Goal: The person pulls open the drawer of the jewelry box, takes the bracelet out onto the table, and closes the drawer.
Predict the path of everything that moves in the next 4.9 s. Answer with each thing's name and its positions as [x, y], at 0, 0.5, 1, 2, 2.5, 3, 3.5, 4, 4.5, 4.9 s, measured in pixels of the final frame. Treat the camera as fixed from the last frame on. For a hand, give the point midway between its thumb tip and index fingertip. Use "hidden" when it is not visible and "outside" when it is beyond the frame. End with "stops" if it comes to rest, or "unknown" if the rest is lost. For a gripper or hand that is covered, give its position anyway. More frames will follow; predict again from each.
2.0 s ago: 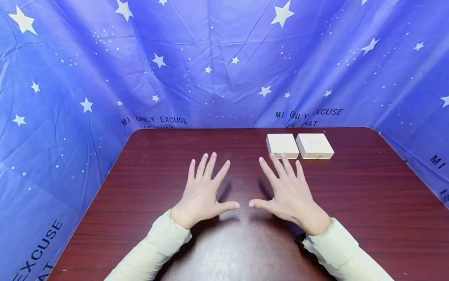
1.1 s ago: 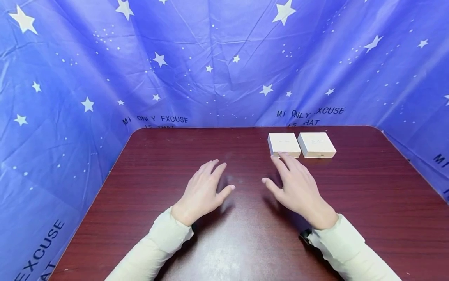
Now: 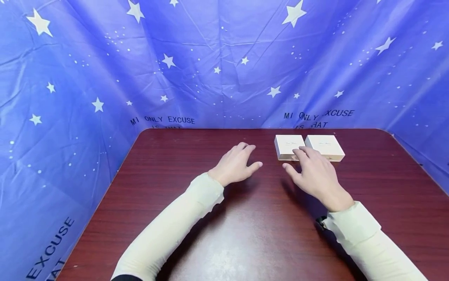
left hand: [264, 155] [279, 147] [284, 143] [290, 140] [288, 143] [288, 144] [287, 147] stops
right hand: [296, 158] [303, 154] [305, 152] [302, 155] [300, 160] stops

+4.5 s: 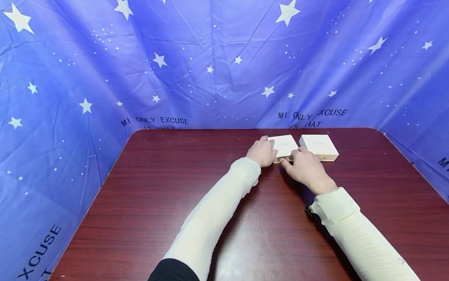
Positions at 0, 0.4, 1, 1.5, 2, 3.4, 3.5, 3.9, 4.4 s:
white jewelry box with drawer: [283, 148] [282, 149] [281, 150] [281, 151] [280, 152] [277, 154] [277, 155] [276, 156] [274, 157]
left hand: [281, 146] [281, 149] [281, 151] [279, 152] [279, 153] [273, 156] [273, 156] stops

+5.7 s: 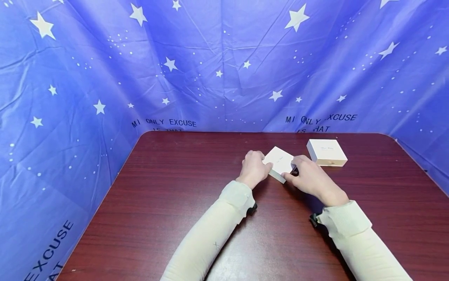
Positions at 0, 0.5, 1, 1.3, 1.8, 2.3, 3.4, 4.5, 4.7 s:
white jewelry box with drawer: [279, 164] [277, 165] [276, 166] [275, 166] [274, 168] [272, 168] [268, 171] [266, 172] [265, 173]
left hand: [274, 161] [272, 163] [271, 164] [270, 165] [269, 166] [268, 167] [264, 171] [261, 173] [260, 174]
right hand: [295, 171] [293, 171] [292, 173] [291, 173] [291, 175] [289, 175] [286, 177] [284, 180] [283, 180]

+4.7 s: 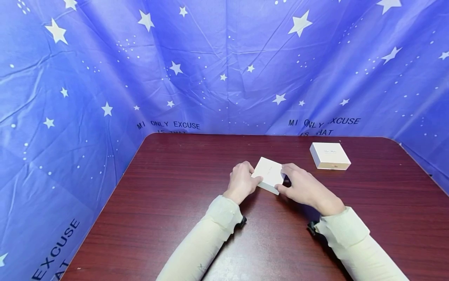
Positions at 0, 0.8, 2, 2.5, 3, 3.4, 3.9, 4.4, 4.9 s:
white jewelry box with drawer: [268, 175] [266, 176] [263, 176] [263, 177] [263, 177] [263, 177] [263, 177] [262, 176] [258, 177]
left hand: [263, 176] [260, 178] [257, 178] [257, 179] [256, 178] [256, 178] [257, 179] [255, 179] [253, 180]
right hand: [286, 182] [283, 181] [279, 180] [283, 178] [284, 182] [283, 183] [281, 184] [277, 184] [275, 183]

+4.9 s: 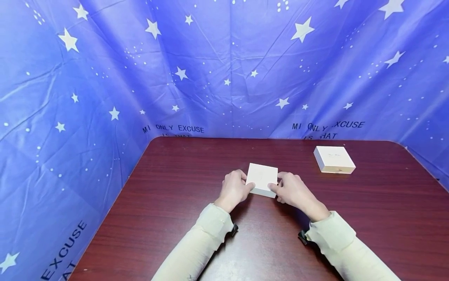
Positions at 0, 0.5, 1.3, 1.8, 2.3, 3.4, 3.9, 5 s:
white jewelry box with drawer: [262, 180] [259, 180] [256, 179] [253, 180] [250, 179] [247, 178] stops
left hand: [256, 183] [253, 183] [250, 184] [248, 184] [245, 184] [242, 185] [241, 183] [241, 179]
right hand: [278, 186] [275, 185] [271, 184] [269, 184] [266, 184] [263, 184] [263, 184] [269, 181]

